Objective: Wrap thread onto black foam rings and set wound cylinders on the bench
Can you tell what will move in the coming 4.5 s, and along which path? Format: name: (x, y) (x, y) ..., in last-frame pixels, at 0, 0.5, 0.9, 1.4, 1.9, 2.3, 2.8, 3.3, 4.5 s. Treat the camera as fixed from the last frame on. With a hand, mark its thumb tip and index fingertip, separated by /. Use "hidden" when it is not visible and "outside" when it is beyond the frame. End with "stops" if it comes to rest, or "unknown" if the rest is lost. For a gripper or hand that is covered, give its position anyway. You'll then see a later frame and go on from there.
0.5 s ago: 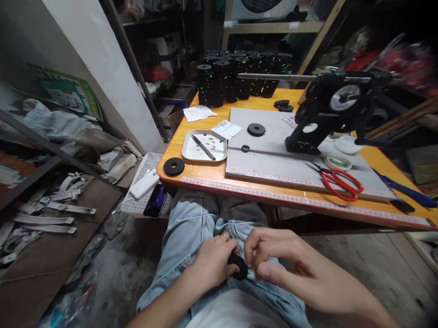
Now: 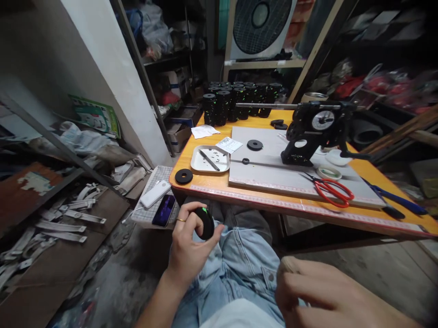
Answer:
black foam ring with green-beaded thread: (203, 223) (209, 224) (267, 255) (240, 231) (249, 253) (263, 287) (221, 235) (250, 296) (234, 279)
left hand: (215, 227)/(200, 237) (222, 244)/(213, 249) (242, 304)/(219, 241) (278, 291)/(253, 248) (253, 275)/(237, 260) (241, 321)/(251, 281) (228, 244)/(218, 244) outside/(236, 295) (250, 291)/(239, 282)

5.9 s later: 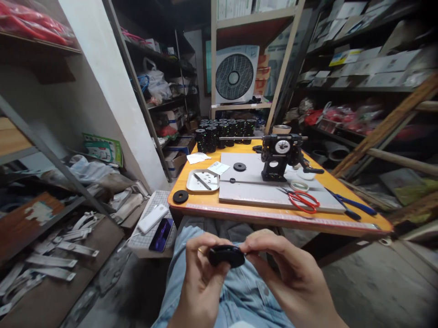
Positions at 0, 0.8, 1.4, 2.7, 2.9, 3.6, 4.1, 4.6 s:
black foam ring with green-beaded thread: (227, 256) (206, 239) (203, 227) (210, 240) (211, 243) (214, 244) (213, 241) (204, 232)
left hand: (223, 260)/(216, 245) (212, 235)/(217, 233) (205, 220)/(206, 221) (209, 229)/(210, 226) (211, 229)/(212, 229) (210, 228)/(212, 227) (210, 227)/(208, 224) (202, 224)/(193, 225)
right hand: (252, 257)/(248, 252) (246, 191)/(242, 190) (232, 195)/(229, 198) (228, 231)/(223, 235) (229, 235)/(222, 236) (230, 233)/(221, 231) (230, 234)/(218, 230) (223, 237)/(211, 222)

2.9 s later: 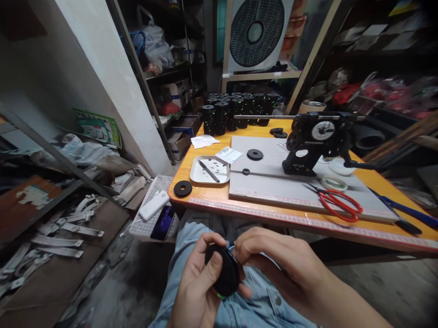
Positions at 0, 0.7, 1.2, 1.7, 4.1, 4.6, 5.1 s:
black foam ring with green-beaded thread: (222, 270) (224, 266) (223, 265) (212, 253) (172, 213) (224, 141) (247, 129)
left hand: (221, 250)/(222, 244) (220, 244)/(221, 238) (220, 246)/(216, 235) (209, 245)/(196, 237) (178, 216)/(172, 206) (226, 143)/(230, 140) (249, 129)/(250, 130)
right hand: (248, 263)/(239, 269) (250, 260)/(238, 262) (250, 260)/(235, 261) (238, 260)/(222, 244) (343, 294)/(318, 267) unknown

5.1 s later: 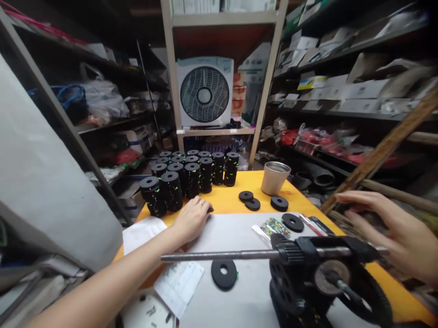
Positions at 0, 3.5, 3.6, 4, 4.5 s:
black foam ring with green-beaded thread: (224, 272) hidden hidden (237, 183) (251, 195)
right hand: (339, 207)/(328, 196) (289, 191)/(282, 194) (285, 195)/(278, 197) (279, 184)/(270, 187) (284, 205)/(276, 195)

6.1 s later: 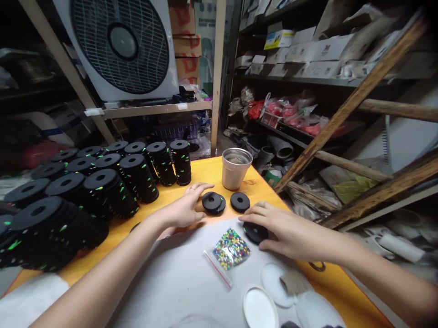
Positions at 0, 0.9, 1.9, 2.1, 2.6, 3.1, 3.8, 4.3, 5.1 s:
black foam ring with green-beaded thread: (212, 200) (203, 189) hidden hidden hidden hidden hidden hidden hidden
black foam ring: (215, 207) (202, 196) hidden hidden hidden hidden hidden hidden hidden
black foam ring with blue and green beads: (255, 230) (253, 226) (246, 203) (261, 209) hidden hidden hidden hidden hidden
left hand: (205, 215)/(216, 188) (212, 185)/(208, 184) (232, 222)/(231, 200) (207, 194)/(212, 179) unknown
right hand: (262, 246)/(240, 220) (245, 225)/(231, 212) (249, 208)/(241, 203) (258, 217)/(256, 210) unknown

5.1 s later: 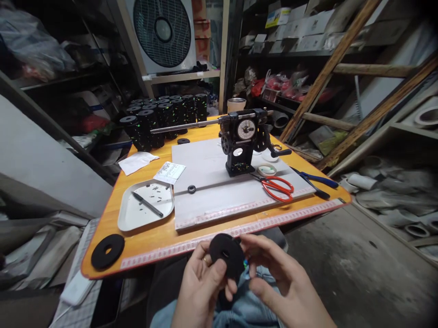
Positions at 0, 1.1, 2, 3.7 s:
black foam ring with blue and green beads: (227, 256) (252, 257) (231, 264) (220, 235)
left hand: (230, 257)/(225, 249) (247, 278)/(234, 258) (225, 266)/(234, 258) (196, 216)/(199, 222)
right hand: (245, 277)/(240, 240) (251, 251)/(242, 246) (243, 260)/(237, 259) (229, 237)/(223, 233)

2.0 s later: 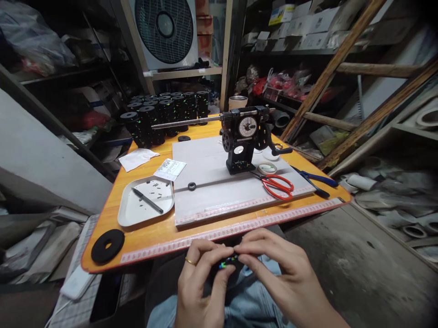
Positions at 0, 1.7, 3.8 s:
black foam ring with blue and green beads: (231, 261) (220, 232) (235, 194)
red-handled scissors: (274, 185) (274, 185) (246, 299)
left hand: (225, 262)/(234, 254) (196, 213)/(199, 218) (172, 293)/(165, 278)
right hand: (243, 256)/(237, 255) (229, 234)/(224, 229) (241, 309)/(224, 284)

